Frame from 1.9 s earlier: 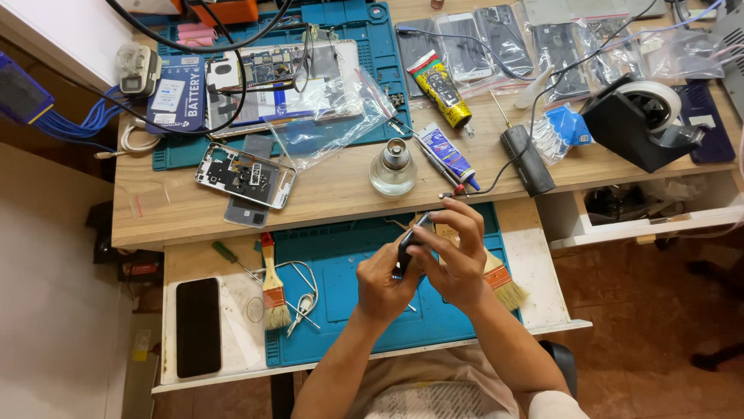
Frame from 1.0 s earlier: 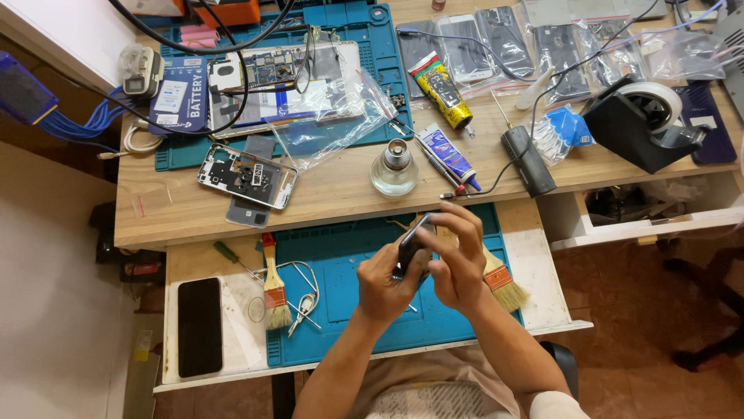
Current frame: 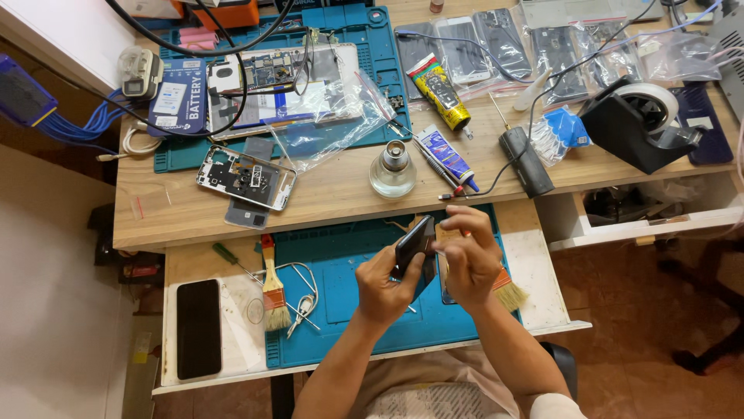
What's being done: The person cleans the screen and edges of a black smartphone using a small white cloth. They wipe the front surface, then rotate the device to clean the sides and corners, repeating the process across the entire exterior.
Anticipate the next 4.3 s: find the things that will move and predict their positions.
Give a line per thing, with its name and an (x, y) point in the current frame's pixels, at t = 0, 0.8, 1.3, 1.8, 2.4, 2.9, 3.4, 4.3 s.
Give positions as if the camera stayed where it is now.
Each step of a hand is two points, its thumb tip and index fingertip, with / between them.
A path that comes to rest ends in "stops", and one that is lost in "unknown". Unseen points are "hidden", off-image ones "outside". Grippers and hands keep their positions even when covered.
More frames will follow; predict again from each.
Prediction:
black smartphone: (415, 251) (423, 254) (416, 247) (419, 254) (427, 277) (418, 285) stops
left hand: (420, 254)/(415, 240) (423, 256)/(421, 246) (427, 289)/(423, 251) (423, 257)/(419, 251) (425, 255)/(423, 263) stops
right hand: (450, 243)/(434, 249) (470, 211)/(440, 212) (408, 312)/(389, 258) (433, 241)/(439, 212) (461, 209)/(444, 218) (439, 233)/(429, 239) (430, 233)/(439, 248) (449, 220)/(445, 230)

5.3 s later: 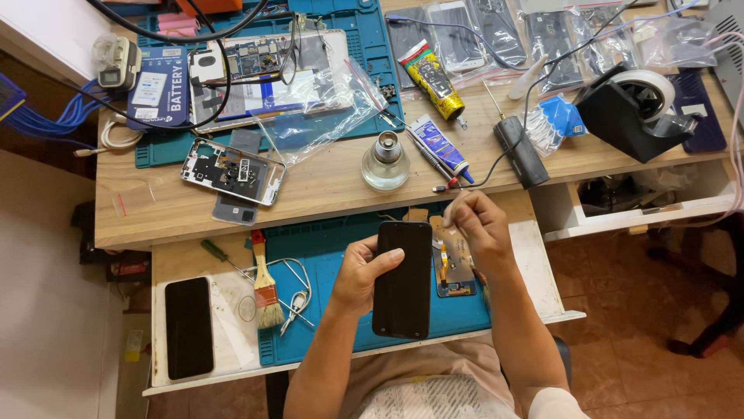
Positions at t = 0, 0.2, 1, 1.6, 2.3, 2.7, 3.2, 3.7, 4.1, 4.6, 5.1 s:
black smartphone: (403, 280) (403, 280) (351, 245) (341, 246) (392, 261) (397, 266) (398, 266) (399, 267) (400, 269) (399, 269) (394, 266)
small white cloth: hidden hidden (409, 272) (406, 272) (419, 227) (404, 227) (401, 228) (403, 230) (399, 229) (402, 225) (381, 240)
left hand: (406, 249)/(403, 253) (406, 249)/(402, 252) (336, 228)/(335, 224) (328, 231)/(326, 229) (388, 243)/(388, 248) (397, 246)/(397, 255) (398, 249)/(400, 251) (399, 248)/(400, 251) (399, 250)/(403, 252) (397, 248)/(399, 252) (392, 246)/(396, 267)
right hand: (460, 205)/(454, 222) (473, 198)/(470, 230) (455, 219)/(454, 235) (404, 276)/(406, 262) (421, 228)/(423, 219) (404, 232)/(404, 220) (405, 226)/(402, 223) (409, 228)/(404, 225) (406, 227)/(401, 224) (409, 225)/(404, 224) (385, 239)/(379, 235)

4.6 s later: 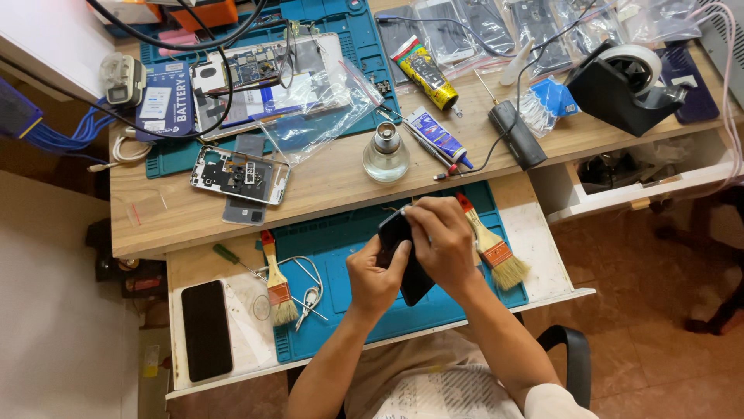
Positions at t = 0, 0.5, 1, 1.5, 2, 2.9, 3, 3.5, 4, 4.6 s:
small white cloth: (406, 209) (386, 224) (406, 210) (448, 193) (438, 206) (445, 203) (450, 202) (420, 212) (423, 217) (452, 204)
left hand: (403, 235)/(405, 239) (398, 234)/(403, 254) (409, 234)/(410, 242) (411, 235)/(411, 242) (407, 234)/(406, 238) (411, 236)/(410, 241) (411, 234)/(410, 238) (413, 243)/(413, 248) (415, 240)/(416, 247) (415, 234)/(413, 237)
right hand: (412, 211)/(407, 210) (390, 225)/(384, 222) (413, 209)/(408, 208) (453, 192)/(446, 190) (443, 203)/(438, 198) (450, 202)/(446, 204) (457, 201)/(453, 202) (425, 210)/(422, 210) (429, 213)/(425, 217) (459, 202)/(453, 204)

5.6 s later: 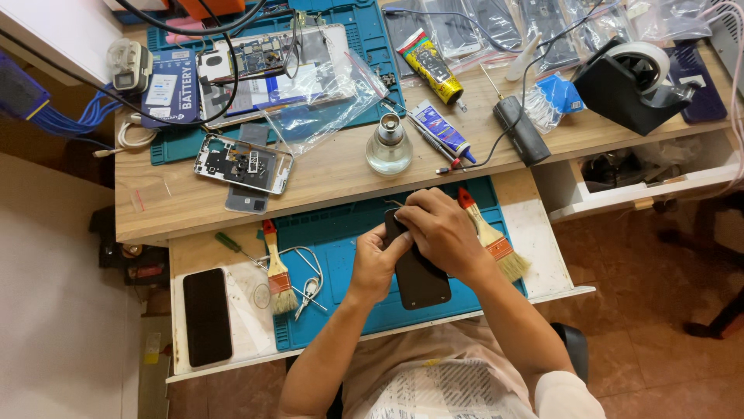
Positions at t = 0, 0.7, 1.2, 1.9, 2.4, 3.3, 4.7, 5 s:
black smartphone: (417, 260) (418, 259) (412, 256) (413, 254) (407, 250) (400, 244) (384, 223) (385, 206)
small white cloth: hidden (437, 196) (432, 213) (441, 222) (420, 225) (419, 225) (475, 259) (422, 248)
left hand: (415, 231)/(412, 236) (417, 233)/(415, 233) (411, 229)/(410, 233) (412, 229)/(410, 230) (405, 228)/(403, 227) (396, 221)/(396, 221) (371, 205)/(368, 202) (364, 206)/(354, 203)
right hand: (404, 216)/(399, 215) (442, 195)/(437, 188) (440, 207)/(432, 203) (445, 207)/(438, 209) (429, 221)/(422, 226) (430, 221)/(418, 225) (477, 260)/(472, 258) (426, 248)/(421, 242)

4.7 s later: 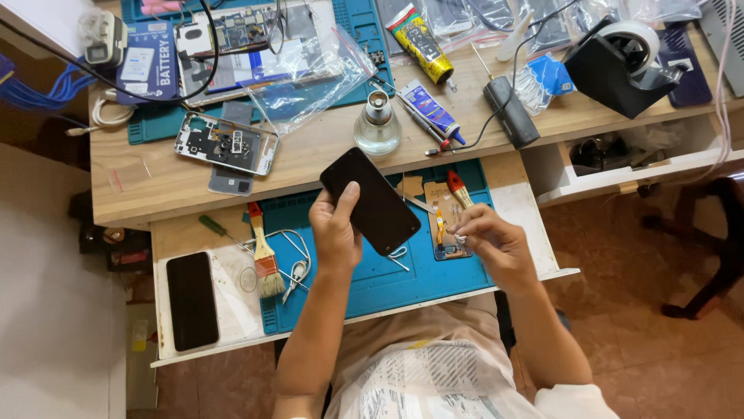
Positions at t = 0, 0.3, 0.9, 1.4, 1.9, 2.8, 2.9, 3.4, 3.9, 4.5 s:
black smartphone: (370, 201) (370, 184) (397, 244) (383, 223) (386, 236) (385, 255) (384, 256) (394, 241) (388, 228) (388, 229)
small white cloth: (460, 237) (408, 227) (417, 217) (450, 196) (419, 198) (415, 205) (412, 205) (430, 194) (431, 196) (404, 206)
left hand: (356, 183)/(353, 180) (348, 184)/(339, 181) (397, 230)/(396, 217) (381, 210)/(378, 198) (383, 224)/(379, 206) (380, 241)/(383, 218) (380, 241)/(385, 220) (389, 225)/(387, 213) (381, 215)/(379, 205) (382, 216)/(379, 205)
right hand: (463, 238)/(458, 236) (412, 227)/(407, 221) (420, 214)/(414, 210) (457, 189)/(448, 175) (428, 202)/(424, 191) (420, 206)/(423, 191) (417, 207)/(417, 192) (435, 194)/(438, 181) (433, 203)/(432, 180) (408, 206)/(400, 203)

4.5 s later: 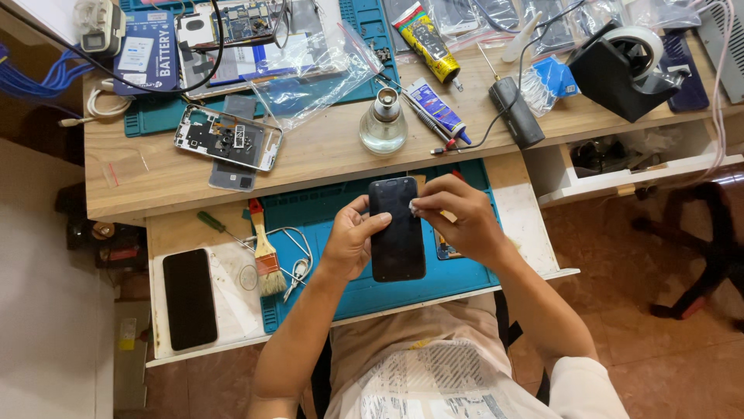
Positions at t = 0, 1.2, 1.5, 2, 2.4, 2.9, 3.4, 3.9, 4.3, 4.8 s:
small white cloth: (415, 206) (415, 213) (412, 189) (414, 213) (410, 228) (426, 237) (406, 262) (414, 219) (425, 191) (414, 192)
left hand: (391, 216)/(388, 204) (393, 219)/(389, 202) (394, 216)/(392, 201) (391, 211)/(388, 198) (390, 212)/(387, 197) (385, 208)/(382, 197) (388, 210)/(385, 198) (402, 223)/(401, 209) (410, 227)/(401, 217) (404, 229)/(400, 220)
right hand: (418, 206)/(412, 202) (422, 206)/(413, 209) (418, 183)/(412, 186) (416, 204)/(410, 209) (418, 222)/(412, 227) (434, 236)/(428, 241) (411, 256)/(407, 265) (419, 218)/(417, 222) (430, 190)/(427, 186) (417, 190)/(414, 185)

